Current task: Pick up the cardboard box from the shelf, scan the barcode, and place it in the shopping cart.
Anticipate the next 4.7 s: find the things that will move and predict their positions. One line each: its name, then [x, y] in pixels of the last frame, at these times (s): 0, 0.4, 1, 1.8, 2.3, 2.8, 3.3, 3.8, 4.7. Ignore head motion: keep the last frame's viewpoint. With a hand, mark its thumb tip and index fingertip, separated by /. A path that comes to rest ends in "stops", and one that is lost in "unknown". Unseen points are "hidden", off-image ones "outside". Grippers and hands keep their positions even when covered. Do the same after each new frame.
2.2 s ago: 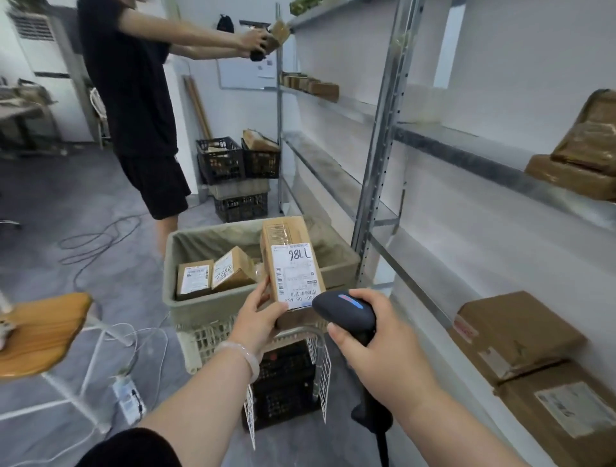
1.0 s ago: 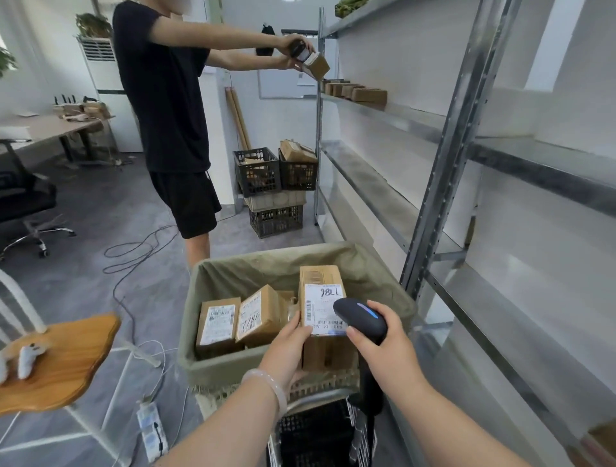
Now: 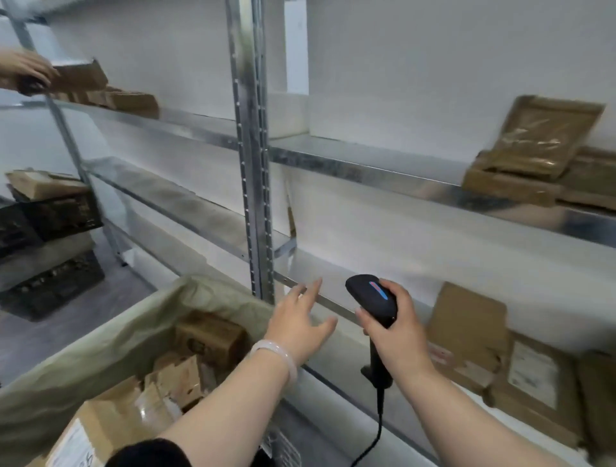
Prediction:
black handheld barcode scanner: [373, 301] outside hidden hidden hidden hidden hidden hidden outside
left hand: [335, 312]/[318, 273] [594, 362]/[565, 292] outside unknown
right hand: [355, 311]/[377, 284] outside unknown

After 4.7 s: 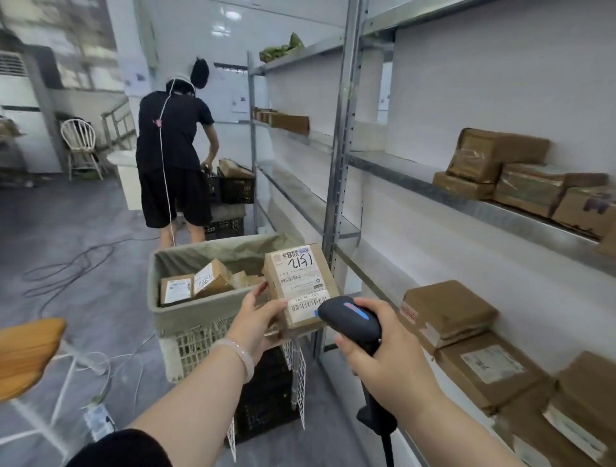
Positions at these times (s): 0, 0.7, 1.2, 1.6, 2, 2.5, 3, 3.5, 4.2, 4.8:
black handheld barcode scanner: [352, 325] [347, 304] [270, 251] [265, 235] [265, 229] [280, 226] [323, 259] [456, 352] outside outside
small cardboard box marked 1512: [299, 287] [283, 282] [252, 258] [250, 260] [250, 255] [267, 272] stops
crumpled taped box with pale green label: [587, 404] [587, 404] [587, 404] [587, 404] [587, 404] [587, 404] [587, 404] [587, 404] [609, 403] [574, 364]
left hand: [286, 303]/[270, 281] [275, 296]/[255, 281] [236, 261]/[226, 252] [226, 249]/[228, 248] [233, 232]/[235, 240] [250, 230]/[242, 228] [304, 260]/[304, 239] [425, 342]/[439, 306] [611, 406]/[586, 371] [580, 380]/[542, 345]
right hand: [338, 341]/[351, 307] [334, 319]/[344, 287] [258, 259]/[271, 242] [255, 240]/[267, 226] [257, 232]/[268, 222] [271, 230]/[280, 219] [312, 262]/[329, 249] [432, 349]/[471, 341] outside outside

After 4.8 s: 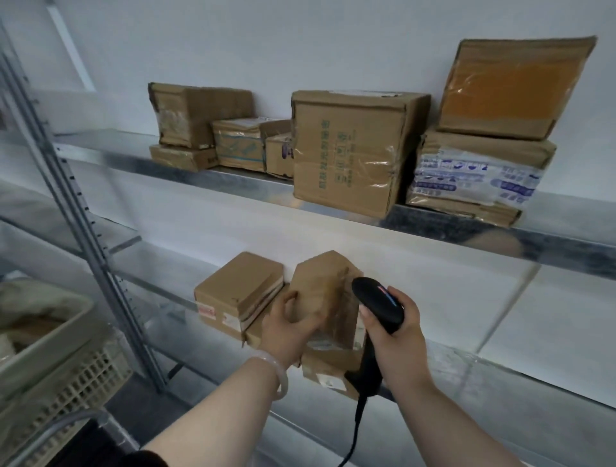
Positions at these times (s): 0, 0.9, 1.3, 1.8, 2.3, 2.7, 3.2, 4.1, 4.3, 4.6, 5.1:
black handheld barcode scanner: [379, 305] [220, 310] [213, 308] [176, 308] [104, 356] [11, 395] outside outside outside outside outside
crumpled taped box with pale green label: [325, 297] [192, 310] [187, 317] [163, 320] [88, 336] [45, 364] [2, 378] outside outside outside outside
left hand: [328, 313]/[302, 292] [186, 321]/[166, 311] [153, 333]/[150, 317] [112, 344]/[120, 323] [17, 361]/[28, 336] outside outside outside outside outside outside
right hand: [363, 309]/[385, 289] [202, 322]/[224, 290] [195, 318]/[218, 286] [161, 324]/[175, 291] [91, 390]/[95, 335] [6, 433]/outside outside outside outside outside outside

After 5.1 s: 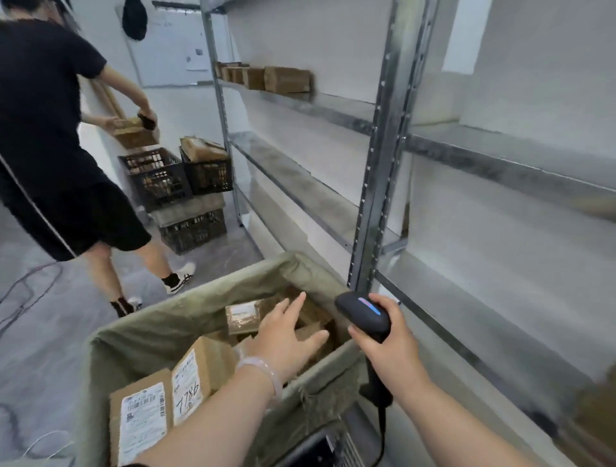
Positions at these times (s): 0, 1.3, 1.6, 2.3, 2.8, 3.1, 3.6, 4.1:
black handheld barcode scanner: [365, 317] hidden outside hidden hidden outside outside outside
flat cardboard box with small red-marked sticker: outside outside outside outside outside outside outside [316, 450]
left hand: [328, 327]/[301, 289] outside outside outside outside outside/[574, 465] outside/[309, 442] outside/[248, 407]

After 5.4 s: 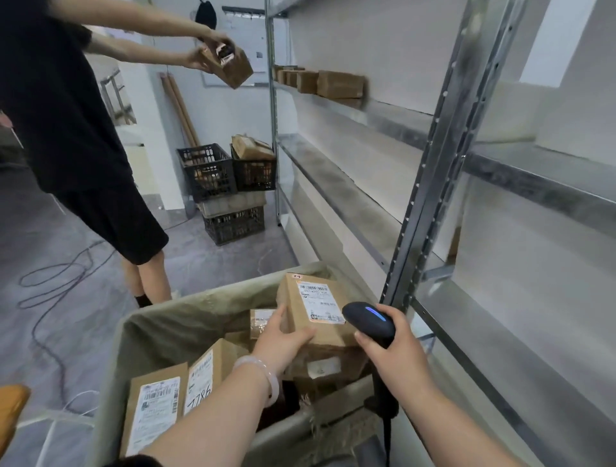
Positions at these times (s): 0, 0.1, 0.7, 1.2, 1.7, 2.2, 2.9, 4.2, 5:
black handheld barcode scanner: [371, 324] [371, 311] [438, 331] hidden hidden hidden hidden hidden hidden
flat cardboard box with small red-marked sticker: [321, 318] [324, 322] [331, 356] stops
left hand: [318, 333]/[289, 303] [320, 320]/[291, 293] [394, 337]/[378, 279] unknown
right hand: [354, 335]/[373, 310] [356, 321]/[372, 296] [414, 343]/[444, 310] unknown

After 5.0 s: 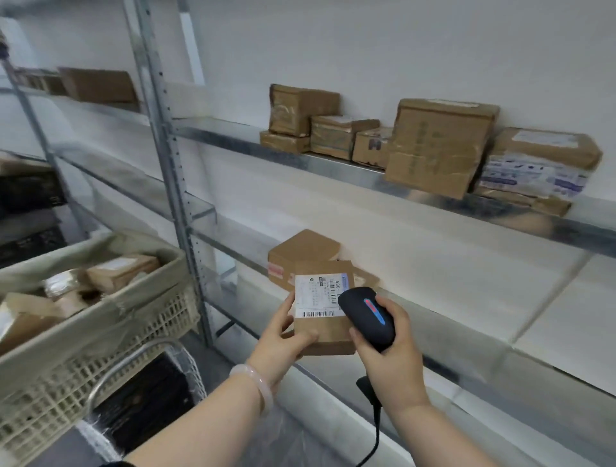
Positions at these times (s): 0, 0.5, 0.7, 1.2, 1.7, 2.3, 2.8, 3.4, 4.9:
black handheld barcode scanner: [368, 318] [243, 301] [180, 299] [70, 295] [37, 290] [46, 257] [59, 237] [108, 248] [378, 301]
small cardboard box with orange side: [324, 306] [193, 294] [143, 283] [72, 279] [48, 281] [6, 271] [42, 258] [58, 248] hidden
left hand: [319, 336]/[302, 290] [193, 326]/[169, 292] [141, 314]/[114, 283] [72, 310]/[44, 282] [50, 312]/[24, 285] [6, 274]/outside [32, 259]/[7, 262] [101, 267]/[98, 250] [335, 301]/[327, 285]
right hand: [350, 333]/[372, 301] [230, 324]/[242, 286] [168, 323]/[177, 283] [55, 316]/[70, 277] [21, 310]/[40, 274] [33, 269]/[45, 245] [50, 247]/[58, 227] [101, 260]/[107, 238] [369, 309]/[382, 293]

